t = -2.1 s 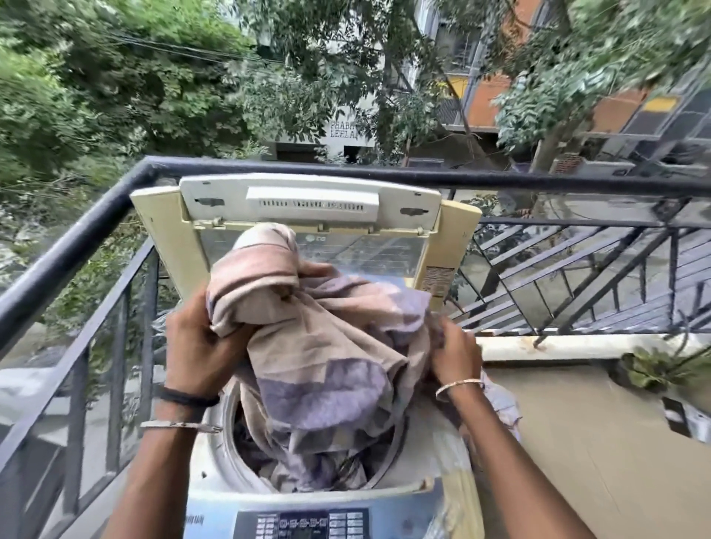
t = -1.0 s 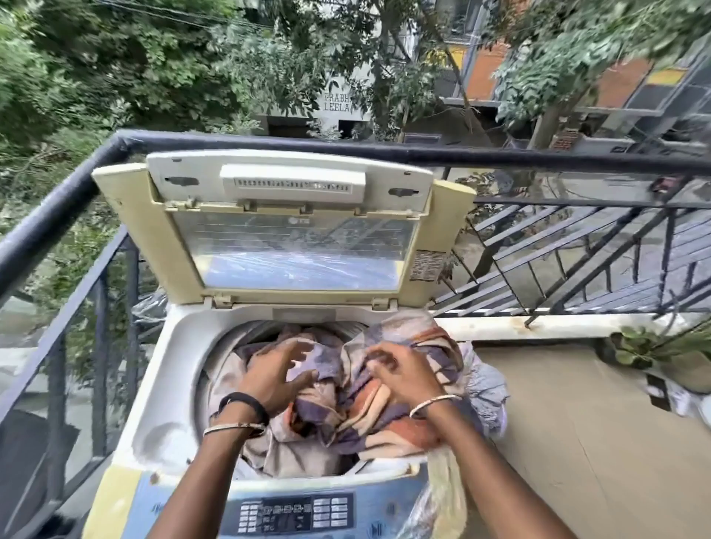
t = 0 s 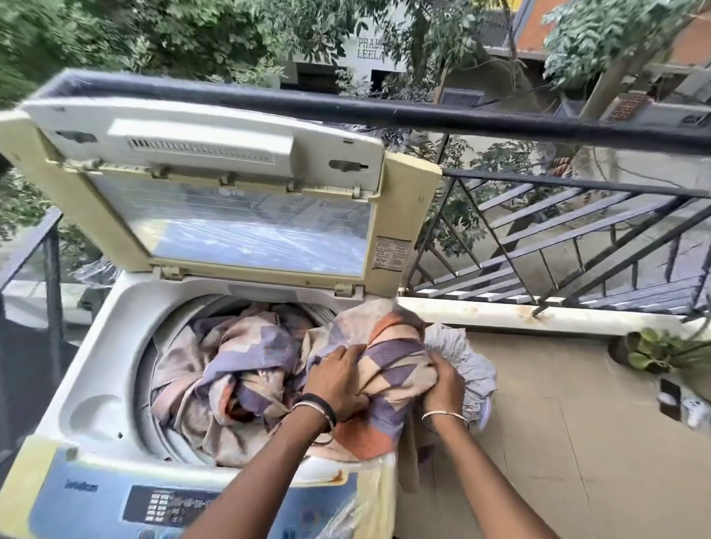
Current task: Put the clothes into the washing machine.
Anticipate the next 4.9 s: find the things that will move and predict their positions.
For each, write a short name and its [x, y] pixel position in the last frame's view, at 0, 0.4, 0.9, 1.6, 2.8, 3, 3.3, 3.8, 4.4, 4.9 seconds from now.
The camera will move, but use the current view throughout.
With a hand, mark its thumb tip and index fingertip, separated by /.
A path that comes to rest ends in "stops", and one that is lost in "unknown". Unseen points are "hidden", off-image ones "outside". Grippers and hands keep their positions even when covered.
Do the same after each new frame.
purple, beige and orange patterned sheet: [317, 378] [312, 328] [236, 319] [298, 377] [275, 387] [273, 382] [261, 377] stops
left hand: [364, 397]/[363, 345] [319, 377]/[260, 283] [141, 368]/[89, 279] [225, 385]/[218, 361] [228, 391]/[230, 372] [268, 389]/[271, 372] [381, 406]/[378, 391] [500, 438]/[500, 428] [487, 366]/[485, 364] [461, 344]/[460, 343]
right hand: [427, 357]/[418, 355] [341, 307]/[330, 286] [153, 308]/[149, 274] [377, 352]/[383, 339] [292, 400]/[296, 402] [316, 381]/[314, 380] [398, 390]/[389, 386] [543, 450]/[536, 448] [532, 401]/[523, 391] [489, 370]/[492, 378]

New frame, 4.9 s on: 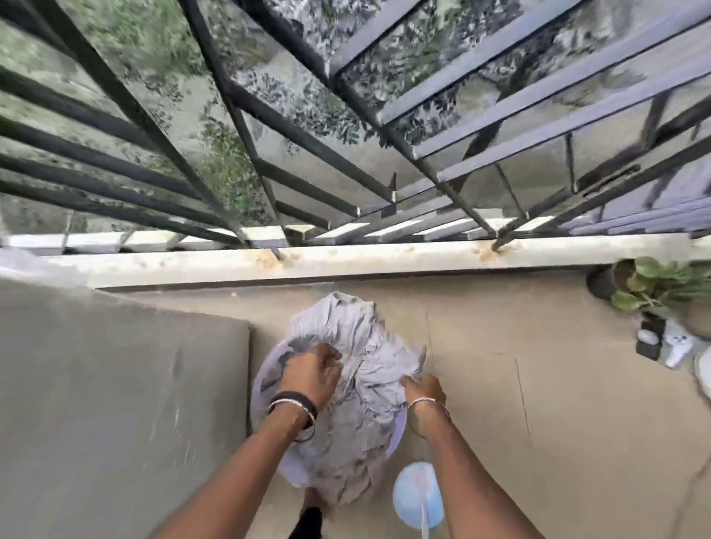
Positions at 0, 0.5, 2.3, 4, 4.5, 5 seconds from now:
light grey sheet: [350, 389] [350, 382] hidden outside outside outside
left hand: [337, 364]/[339, 358] [335, 381]/[339, 372] unknown
right hand: [400, 380]/[406, 387] [410, 359]/[410, 364] unknown

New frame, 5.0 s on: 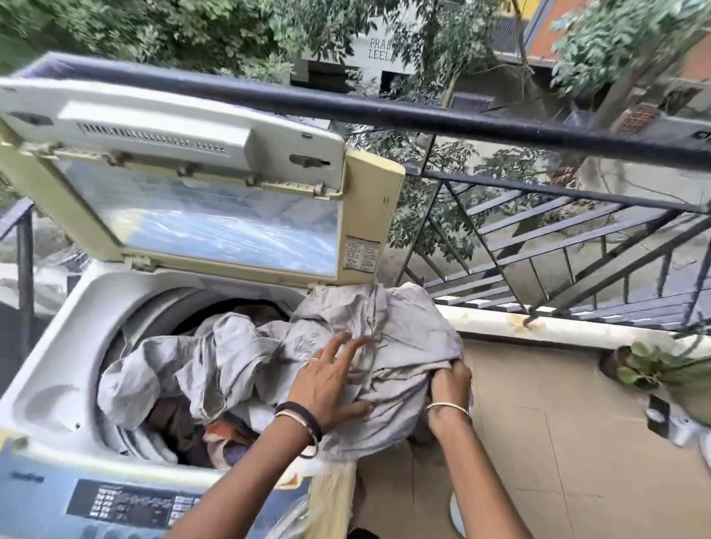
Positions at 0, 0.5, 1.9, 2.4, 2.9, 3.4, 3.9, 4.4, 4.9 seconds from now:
light grey sheet: [311, 367] [283, 307] [294, 362] [299, 373] [296, 326] [185, 323] [238, 348] [234, 369] [219, 377]
left hand: [370, 408]/[368, 338] [233, 339]/[218, 303] [318, 387]/[327, 324] [327, 382]/[337, 341] [235, 357]/[238, 296] [83, 357]/[78, 296] [217, 413]/[220, 365] [222, 412]/[227, 402] [407, 411]/[415, 407]
right hand: [435, 355]/[436, 342] [258, 302]/[245, 297] [381, 412]/[402, 367] [396, 378]/[391, 373] [314, 285]/[302, 268] [170, 306]/[180, 269] [237, 405]/[247, 362] [258, 407]/[261, 394] [448, 407]/[437, 401]

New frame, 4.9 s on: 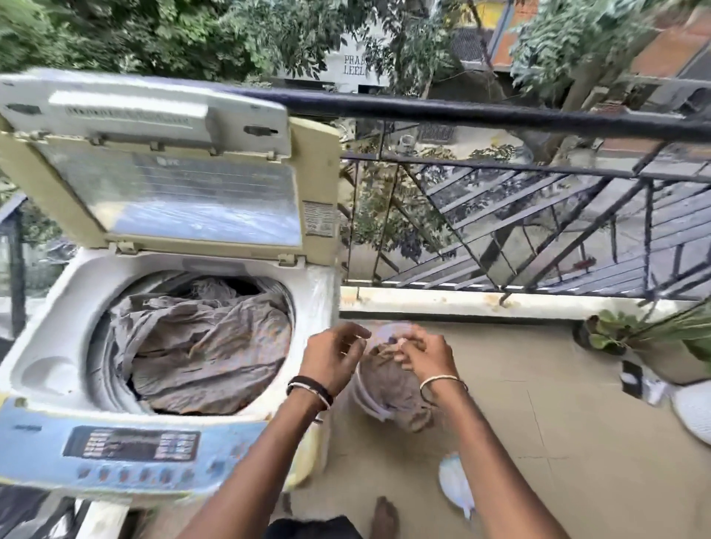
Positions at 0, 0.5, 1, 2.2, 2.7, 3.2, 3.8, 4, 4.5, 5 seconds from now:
brown sheet: [391, 387] [391, 387] [391, 387] [411, 367] [425, 347] [451, 341] [484, 327] [487, 321] [410, 319] [284, 316]
left hand: [361, 343]/[369, 340] [431, 370]/[435, 367] [421, 340]/[420, 339] [409, 362]/[398, 349] [434, 360]/[421, 328] [434, 353]/[430, 357] [453, 275]/[465, 286] [465, 254]/[466, 270] unknown
right hand: [404, 347]/[394, 342] [487, 392]/[481, 391] [472, 373]/[467, 371] [444, 354]/[441, 356] [457, 326]/[454, 330] [496, 321]/[496, 315] [522, 344]/[516, 331] [492, 382]/[494, 352] unknown

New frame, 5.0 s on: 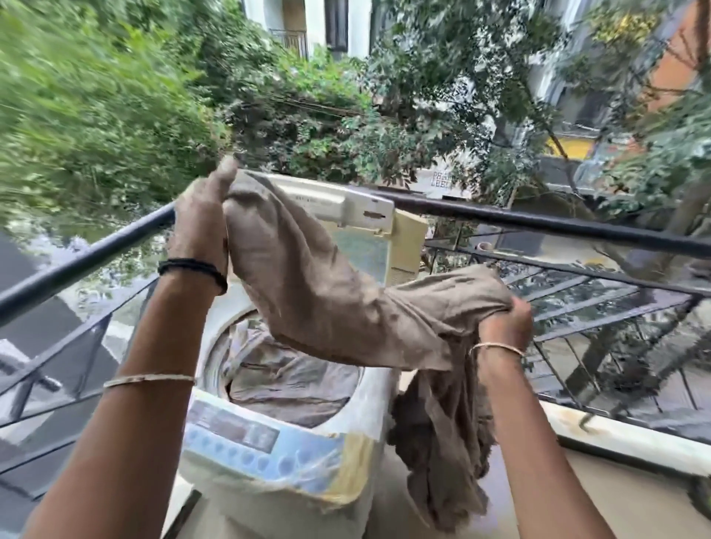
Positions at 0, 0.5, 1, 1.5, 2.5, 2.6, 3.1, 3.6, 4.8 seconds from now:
brown sheet: [383, 322] [320, 268] [318, 355] [333, 370] [373, 341] [379, 318] [270, 308] [276, 364] [285, 362]
left hand: [230, 164]/[241, 180] [257, 268]/[255, 262] [268, 307]/[272, 294] [300, 369]/[301, 352] [326, 353]/[322, 329] [345, 327]/[338, 303] [254, 259]/[252, 260] [258, 349]/[260, 327] [273, 373]/[277, 359]
right hand: [491, 293]/[489, 290] [355, 168]/[338, 175] [291, 318]/[289, 317] [410, 370]/[403, 354] [463, 319]/[464, 321] [449, 280]/[449, 280] [251, 243]/[263, 211] [275, 440]/[310, 364] [332, 363]/[332, 363]

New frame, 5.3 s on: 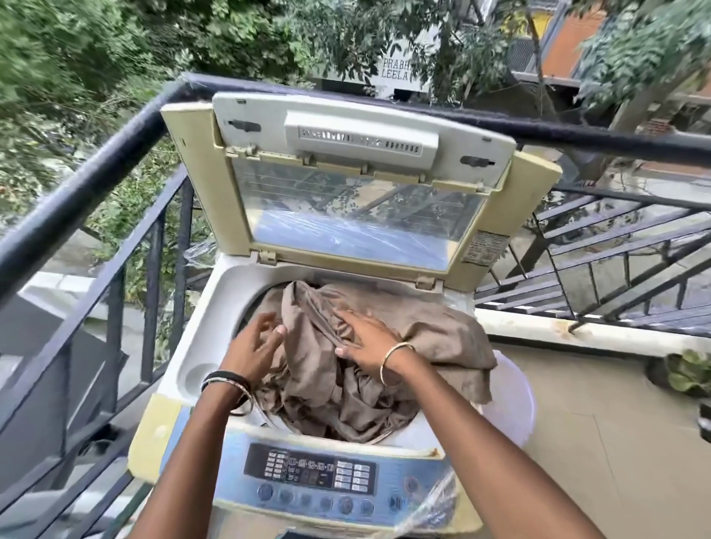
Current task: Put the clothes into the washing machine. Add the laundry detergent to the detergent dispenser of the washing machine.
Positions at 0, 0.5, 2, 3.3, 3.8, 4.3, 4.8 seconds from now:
brown sheet: [350, 356] [347, 357] [334, 361] [435, 436] hidden hidden hidden
left hand: [284, 330]/[278, 319] [340, 343]/[314, 338] [330, 362]/[302, 338] outside [645, 537]/outside [552, 489]/[549, 492] [523, 490]/[503, 480]
right hand: [337, 348]/[338, 304] [323, 419]/[348, 387] [354, 416]/[367, 352] outside outside outside [556, 535]/[554, 530]

